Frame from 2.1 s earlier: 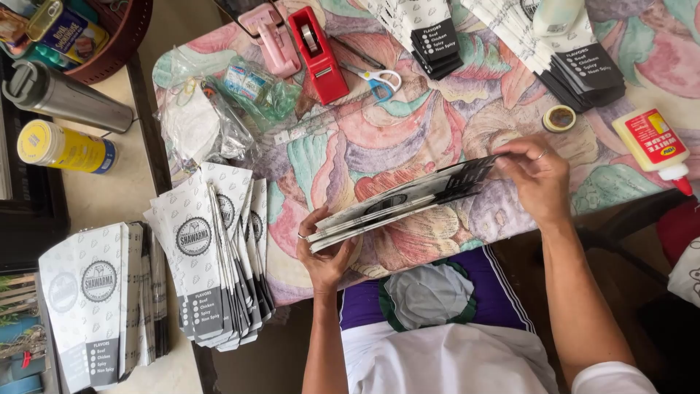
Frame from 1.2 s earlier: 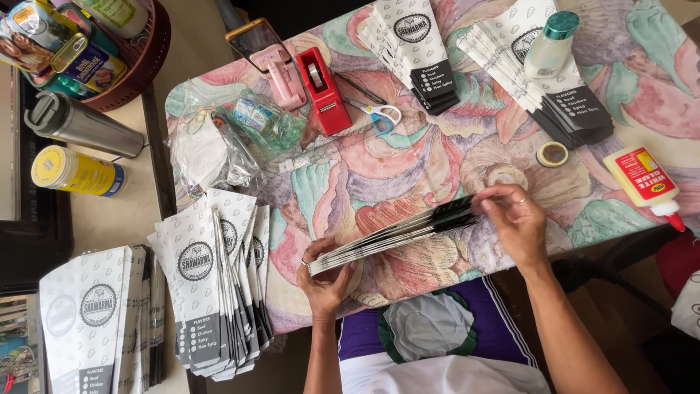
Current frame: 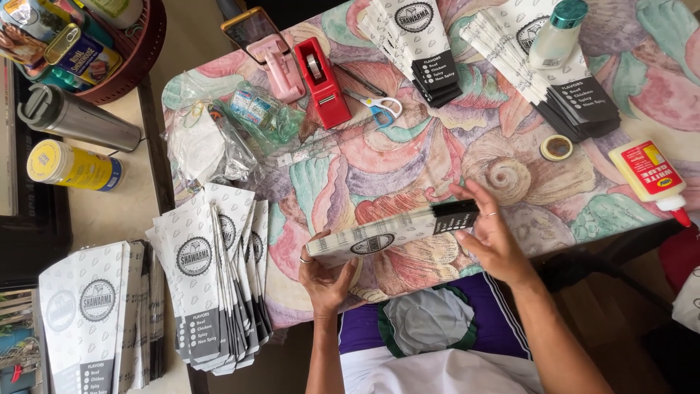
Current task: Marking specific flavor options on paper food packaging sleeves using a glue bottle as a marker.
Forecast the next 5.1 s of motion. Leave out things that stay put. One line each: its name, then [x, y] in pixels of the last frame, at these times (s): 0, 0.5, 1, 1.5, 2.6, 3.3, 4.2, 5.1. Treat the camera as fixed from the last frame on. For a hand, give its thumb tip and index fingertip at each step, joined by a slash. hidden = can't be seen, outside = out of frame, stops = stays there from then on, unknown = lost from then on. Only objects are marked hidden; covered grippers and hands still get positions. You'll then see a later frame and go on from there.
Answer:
squared stack of shawarma sleeves: [392, 231] [397, 264] outside outside outside [374, 249] [369, 238] [326, 118]
left hand: [359, 257]/[327, 235] [350, 273]/[321, 249] outside outside [436, 350]/[440, 323] [318, 307]/[291, 246] [338, 240]/[319, 213] [243, 285]/[216, 265]
right hand: [459, 232]/[468, 181] [487, 246]/[491, 228] outside/[539, 381] outside/[507, 382] [446, 346]/[432, 315] [470, 220]/[467, 214] [479, 210]/[481, 197] unknown

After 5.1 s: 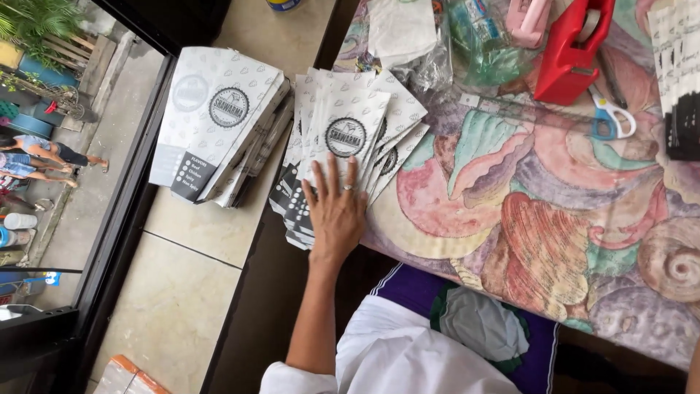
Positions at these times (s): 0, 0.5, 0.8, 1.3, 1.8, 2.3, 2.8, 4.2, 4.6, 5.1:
loose bunch of shawarma sleeves: [341, 153] [469, 183] [463, 185] [460, 178] [460, 178] [460, 178] [458, 177] [450, 178] stops
shawarma paper sleeve: hidden [494, 188] [557, 202] [595, 217] [597, 222] [592, 222] [658, 246] outside stops
shawarma paper sleeve: hidden hidden hidden hidden hidden hidden [472, 178] [589, 225] [586, 223] [582, 220]
left hand: [364, 189]/[355, 154] [477, 223]/[474, 188] [447, 223]/[454, 195] [550, 306]/[547, 298] [552, 301]/[549, 297] [536, 291]/[549, 295] [433, 252]/[479, 219] [549, 300]/[547, 295] [541, 295]/[546, 292] [541, 296]/[567, 282]

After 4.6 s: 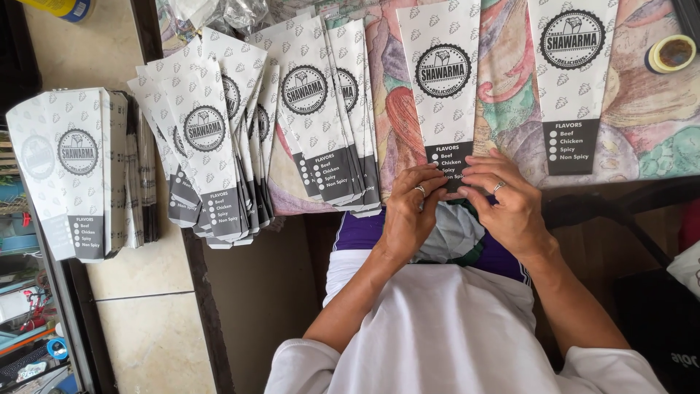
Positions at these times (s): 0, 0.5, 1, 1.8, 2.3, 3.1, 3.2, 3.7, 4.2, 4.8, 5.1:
loose bunch of shawarma sleeves: [317, 115] [317, 115] [317, 115] [352, 114] [369, 110] [365, 111] [365, 111] [365, 111] [365, 111] [365, 111] [377, 108]
shawarma paper sleeve: [572, 71] [575, 71] [600, 68] stops
shawarma paper sleeve: [443, 96] [444, 94] [533, 74] [531, 75] [531, 75] [531, 75] [531, 75] [531, 75] [539, 77] stops
shawarma paper sleeve: hidden hidden hidden [414, 96] [455, 85] [455, 93] [455, 94] [456, 94] [481, 89] stops
left hand: [444, 187]/[446, 182] [448, 187]/[463, 162] [517, 177]/[541, 152] [426, 165]/[442, 121] [394, 158]/[396, 134] [462, 192]/[458, 189] [462, 189]/[458, 189] [455, 184]/[459, 180] [468, 179]/[486, 164] [460, 178]/[480, 161] [426, 171]/[444, 146]
right hand: [456, 184]/[463, 181] [552, 163]/[555, 151] [587, 162]/[594, 146] [502, 171]/[504, 157] [458, 199]/[457, 176] [472, 189]/[475, 187] [471, 187]/[476, 187] [477, 182]/[477, 178] [544, 173]/[546, 162] [541, 175]/[546, 166] [501, 181]/[505, 167]

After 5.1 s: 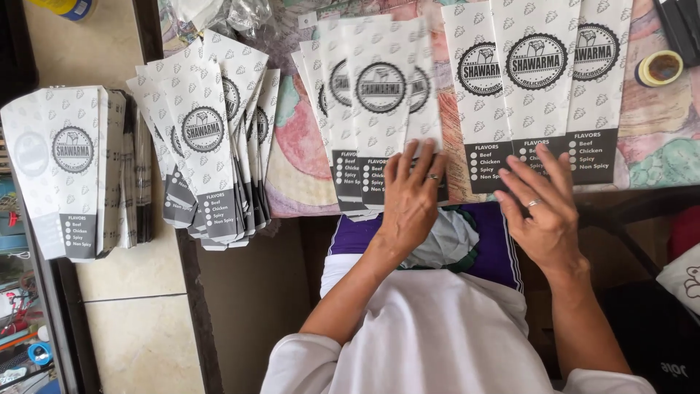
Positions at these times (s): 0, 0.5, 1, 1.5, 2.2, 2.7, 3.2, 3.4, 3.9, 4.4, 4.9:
loose bunch of shawarma sleeves: [377, 112] [380, 108] [310, 117] [295, 121] stops
shawarma paper sleeve: hidden hidden [353, 122] [353, 122] [353, 122] [329, 126] [380, 107] [384, 107] [388, 108] stops
left hand: [425, 175]/[443, 151] [428, 155]/[427, 128] [356, 153]/[348, 125] [444, 202]/[443, 196] [415, 188]/[433, 184] [324, 175]/[328, 163] [410, 159]/[403, 138] [421, 160]/[413, 136] [399, 208]/[396, 199] [395, 196]/[393, 192] [353, 183]/[360, 175]
right hand: [499, 186]/[502, 173] [479, 189]/[479, 174] [443, 201]/[440, 181] [451, 202]/[453, 196] [454, 190]/[452, 186] [415, 197]/[400, 188] [441, 193]/[444, 172] [442, 196]/[445, 175] [406, 207]/[407, 198] [407, 194]/[411, 195] [409, 194]/[411, 193]

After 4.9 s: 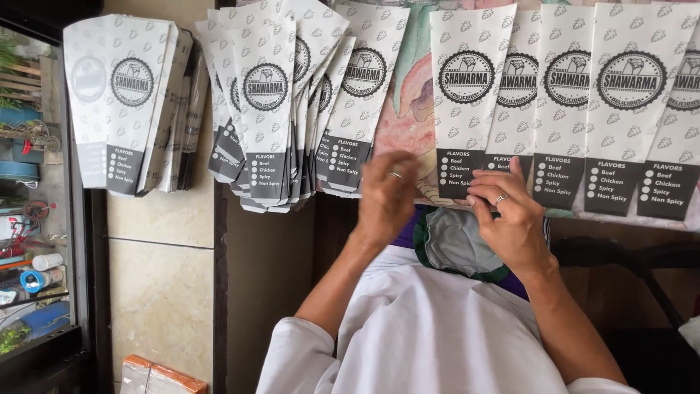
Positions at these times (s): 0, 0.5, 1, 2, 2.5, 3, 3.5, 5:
shawarma paper sleeve: [358, 98] [352, 92] [426, 99] stops
left hand: [411, 171]/[422, 164] [335, 140]/[335, 129] [403, 162]/[430, 143] [410, 198]/[409, 188] [408, 186]/[406, 182] [377, 159]/[373, 147] [323, 113]/[275, 87] [334, 107]/[325, 114]
right hand: [467, 193]/[470, 192] [467, 193]/[469, 193] [465, 195]/[466, 192] [415, 196]/[422, 190] [420, 187]/[425, 188] [423, 190]/[424, 189] [427, 189]/[423, 194] [423, 189]/[425, 188]

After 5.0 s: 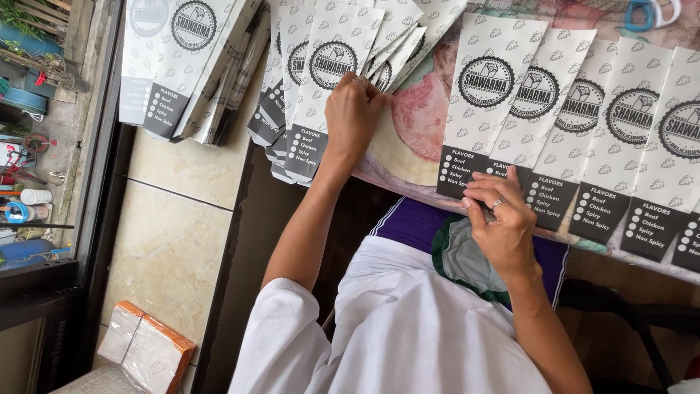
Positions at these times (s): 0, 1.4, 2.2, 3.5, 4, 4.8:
shawarma paper sleeve: [479, 107] [479, 107] [479, 107] [430, 91] [431, 93] [483, 107]
shawarma paper sleeve: hidden [385, 59] [441, 71] [423, 89] [421, 91] [448, 92]
left hand: [387, 97]/[376, 103] [367, 90]/[378, 92] [438, 98]/[430, 94] [400, 182]/[400, 176] [401, 177]/[401, 173] [398, 171]/[409, 169]
right hand: [463, 195]/[466, 195] [466, 196]/[466, 197] [468, 195]/[462, 193] [409, 185]/[415, 180] [411, 180]/[416, 181] [421, 180]/[424, 180]

